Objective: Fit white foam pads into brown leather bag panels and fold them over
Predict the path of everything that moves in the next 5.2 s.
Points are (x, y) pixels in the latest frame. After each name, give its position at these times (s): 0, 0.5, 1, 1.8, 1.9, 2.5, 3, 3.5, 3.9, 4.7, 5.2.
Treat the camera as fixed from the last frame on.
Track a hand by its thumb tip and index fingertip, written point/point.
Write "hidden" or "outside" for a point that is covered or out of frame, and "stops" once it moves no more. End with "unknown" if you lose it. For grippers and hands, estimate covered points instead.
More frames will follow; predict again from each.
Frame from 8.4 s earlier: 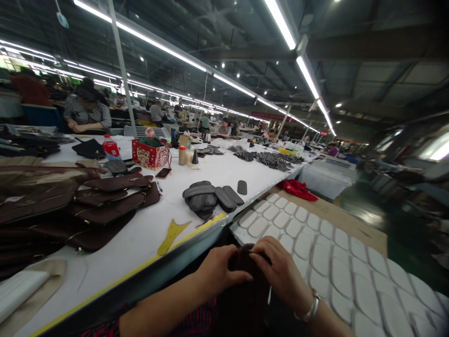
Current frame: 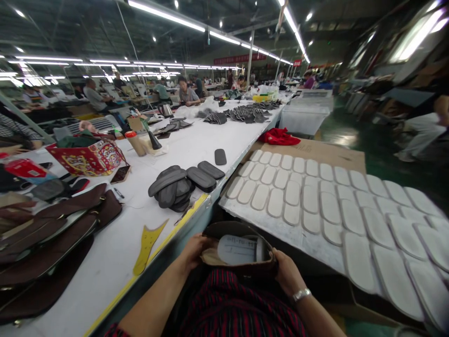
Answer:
brown leather bag: (239, 255) (246, 254) (244, 252) (250, 256) (251, 261) (251, 261) (253, 260) (251, 259) stops
translucent oval plastic form with metal hinge: (240, 249) (241, 254) (243, 255) (250, 254) (251, 259) (252, 257) (253, 257) (251, 257) stops
left hand: (215, 244)/(215, 239) (221, 240)/(223, 241) (223, 241)/(226, 240) (234, 235)/(233, 240) (233, 240)/(231, 244) (219, 243)/(216, 249) (221, 243)/(220, 252) (223, 245)/(219, 257) (224, 254)/(223, 247) (225, 246)/(225, 237) (221, 243)/(215, 254)

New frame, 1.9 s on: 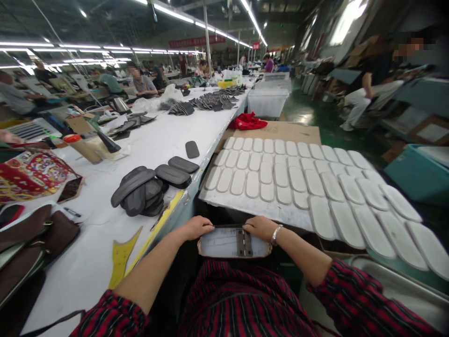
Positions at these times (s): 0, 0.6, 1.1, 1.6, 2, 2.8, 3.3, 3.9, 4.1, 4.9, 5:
left hand: (214, 229)/(213, 234) (201, 237)/(199, 243) (202, 236)/(203, 245) (205, 238)/(202, 249) (207, 245)/(206, 239) (207, 237)/(206, 229) (203, 236)/(199, 248) (201, 238)/(202, 247) (201, 235)/(201, 248) (199, 242)/(199, 247) (199, 239)/(198, 246)
right hand: (245, 227)/(248, 232) (270, 245)/(268, 249) (274, 246)/(271, 251) (263, 239)/(265, 252) (261, 242)/(266, 245) (263, 230)/(264, 238) (266, 237)/(269, 248) (268, 236)/(272, 249) (266, 231)/(265, 243) (265, 240)/(271, 250) (267, 241)/(270, 251)

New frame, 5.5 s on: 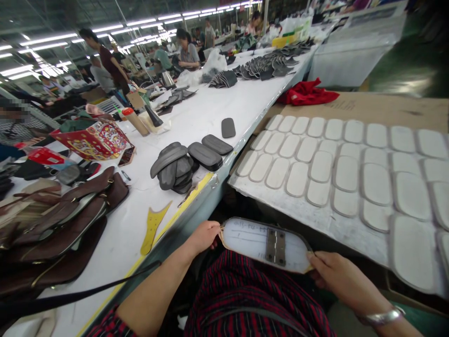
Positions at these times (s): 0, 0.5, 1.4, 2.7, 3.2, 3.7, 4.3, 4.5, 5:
white oval foam pad: (412, 253) (412, 253) (412, 253) (412, 253) (385, 248) (356, 242) (291, 283) (320, 259) (300, 249)
left hand: (220, 230)/(219, 236) (225, 228)/(219, 239) (235, 223)/(235, 224) unknown
right hand: (309, 259)/(310, 273) (308, 256)/(313, 276) (299, 236)/(299, 244) (446, 275)/outside unknown

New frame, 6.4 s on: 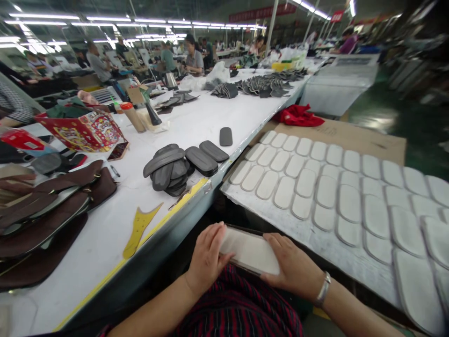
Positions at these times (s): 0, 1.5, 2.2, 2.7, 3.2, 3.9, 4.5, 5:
left hand: (234, 253)/(230, 228) (265, 293)/(279, 262) (205, 228)/(204, 232) (220, 231)/(211, 233) (256, 245)/(266, 227) (228, 236)/(241, 227) (235, 256)/(246, 233) (254, 282)/(256, 272)
right hand: (266, 272)/(262, 238) (297, 262)/(294, 270) (285, 260)/(292, 268) (284, 256)/(294, 267) (276, 250)/(269, 237) (254, 223)/(248, 233) (258, 228)/(252, 218) (278, 284)/(274, 287)

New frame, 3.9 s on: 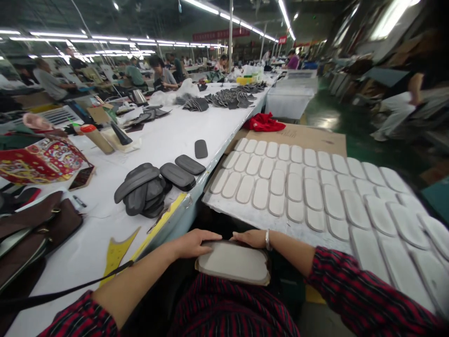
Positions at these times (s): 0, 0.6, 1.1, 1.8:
brown leather bag: (233, 265) (236, 265) (230, 267) (219, 263)
white oval foam pad: (233, 261) (236, 261) (230, 262) (219, 257)
left hand: (210, 250)/(222, 237) (217, 268)/(226, 243) (238, 290)/(240, 279) (206, 279)/(195, 235)
right hand: (234, 231)/(231, 241) (236, 235)/(231, 227) (259, 286)/(256, 290) (231, 290)/(232, 235)

